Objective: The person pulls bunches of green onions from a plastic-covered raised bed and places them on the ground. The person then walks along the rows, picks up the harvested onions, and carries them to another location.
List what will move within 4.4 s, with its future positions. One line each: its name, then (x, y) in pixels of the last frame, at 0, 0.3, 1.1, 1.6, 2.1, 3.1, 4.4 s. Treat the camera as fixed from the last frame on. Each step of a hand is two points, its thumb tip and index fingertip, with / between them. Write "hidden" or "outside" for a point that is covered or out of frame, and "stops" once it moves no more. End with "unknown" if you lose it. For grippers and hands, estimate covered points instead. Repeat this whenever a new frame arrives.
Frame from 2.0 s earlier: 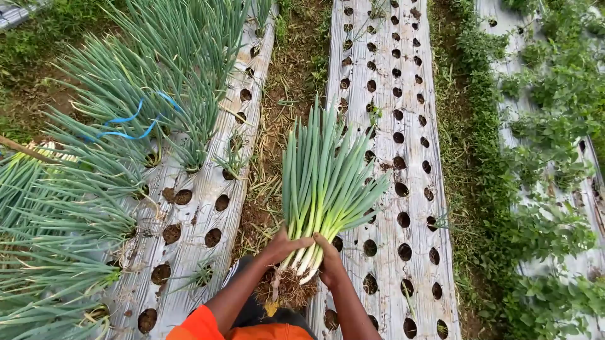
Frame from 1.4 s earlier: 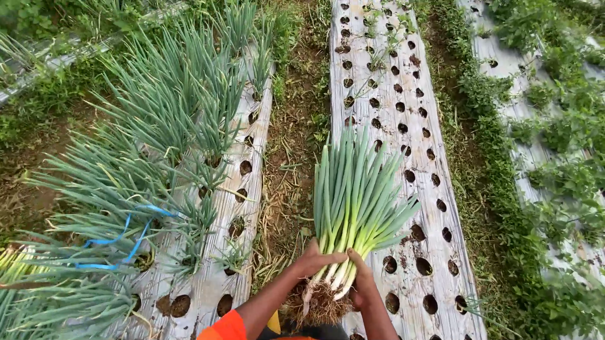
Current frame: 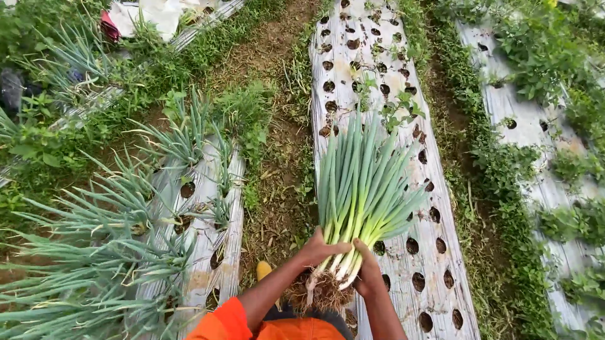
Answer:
bunch of green onions: (354, 210) (342, 150) (278, 15) outside outside outside (26, 107)
left hand: (351, 246)/(317, 226) (337, 176)/(308, 172) (284, 27)/(263, 46) outside/(209, 12) outside/(188, 6) outside/(171, 25) (23, 57)/(78, 95)
right hand: (352, 240)/(355, 241) (339, 173)/(343, 183) (283, 21)/(288, 39) outside outside outside (25, 72)/(18, 95)

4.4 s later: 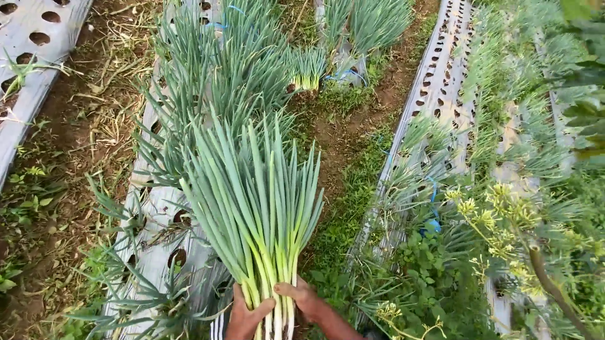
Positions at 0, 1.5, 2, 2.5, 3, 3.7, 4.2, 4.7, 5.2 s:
bunch of green onions: (265, 241) (364, 94) (352, 71) (333, 50) (315, 43) (299, 44) (289, 61) (290, 58) (293, 55)
left hand: (274, 297)/(233, 283) (376, 94)/(346, 110) (368, 56)/(345, 79) (340, 48)/(330, 60) (313, 51)/(313, 53) (305, 46)/(291, 54) (286, 71)/(282, 74) (290, 70)/(277, 71) (294, 68)/(284, 63)
right hand: (275, 284)/(296, 273) (377, 93)/(370, 109) (363, 74)/(357, 88) (346, 40)/(345, 60) (324, 41)/(320, 51) (302, 53)/(303, 58) (292, 67)/(294, 71) (289, 60)/(294, 69) (290, 59)/(294, 69)

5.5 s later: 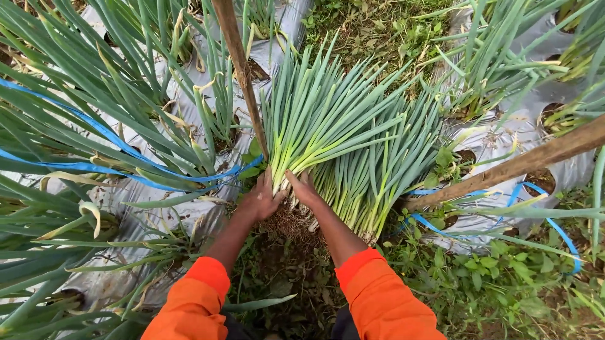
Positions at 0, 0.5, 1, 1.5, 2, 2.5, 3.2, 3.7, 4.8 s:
bunch of green onions: (302, 140) (309, 143) (306, 142) (302, 139) (297, 131) (301, 135) (303, 129) (301, 136) (290, 125)
left hand: (286, 190)/(268, 167) (293, 192)/(273, 166) (291, 186)/(271, 166) (292, 187)/(277, 162) (291, 190)/(276, 165) (298, 200)/(290, 173) (295, 189)/(291, 159) (285, 178)/(274, 176) (275, 173)/(250, 160)
right hand: (283, 166)/(307, 170) (308, 185)/(324, 167) (296, 191)/(316, 170) (292, 191)/(307, 168) (289, 159)/(316, 156) (290, 166)/(321, 158) (279, 198)/(311, 163) (281, 199)/(305, 172) (277, 158)/(307, 146)

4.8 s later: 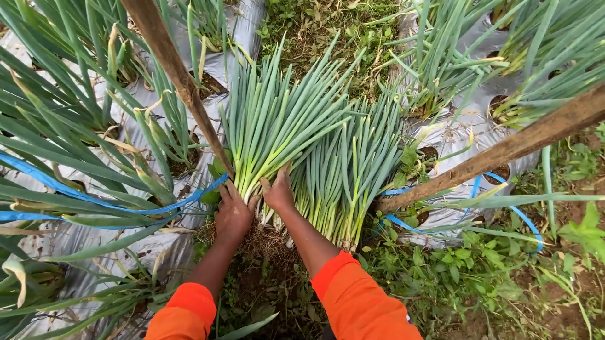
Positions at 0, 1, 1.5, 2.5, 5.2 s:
bunch of green onions: (268, 142) (287, 149) (287, 149) (287, 149) hidden
left hand: (258, 195)/(229, 183) outside outside unknown
right hand: (259, 179)/(288, 162) outside unknown

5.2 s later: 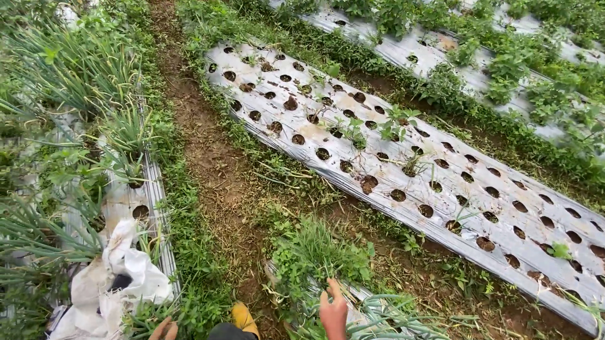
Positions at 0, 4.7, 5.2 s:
left hand: (177, 322)/(173, 313) (367, 94)/(366, 93) (436, 119)/(434, 119)

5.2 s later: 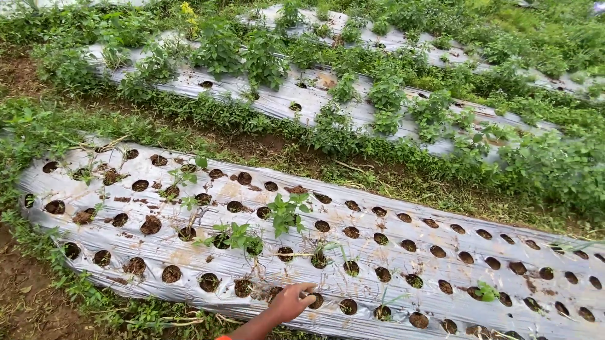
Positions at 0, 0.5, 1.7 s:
left hand: (315, 297)/(316, 285) outside (509, 284)/(485, 259)

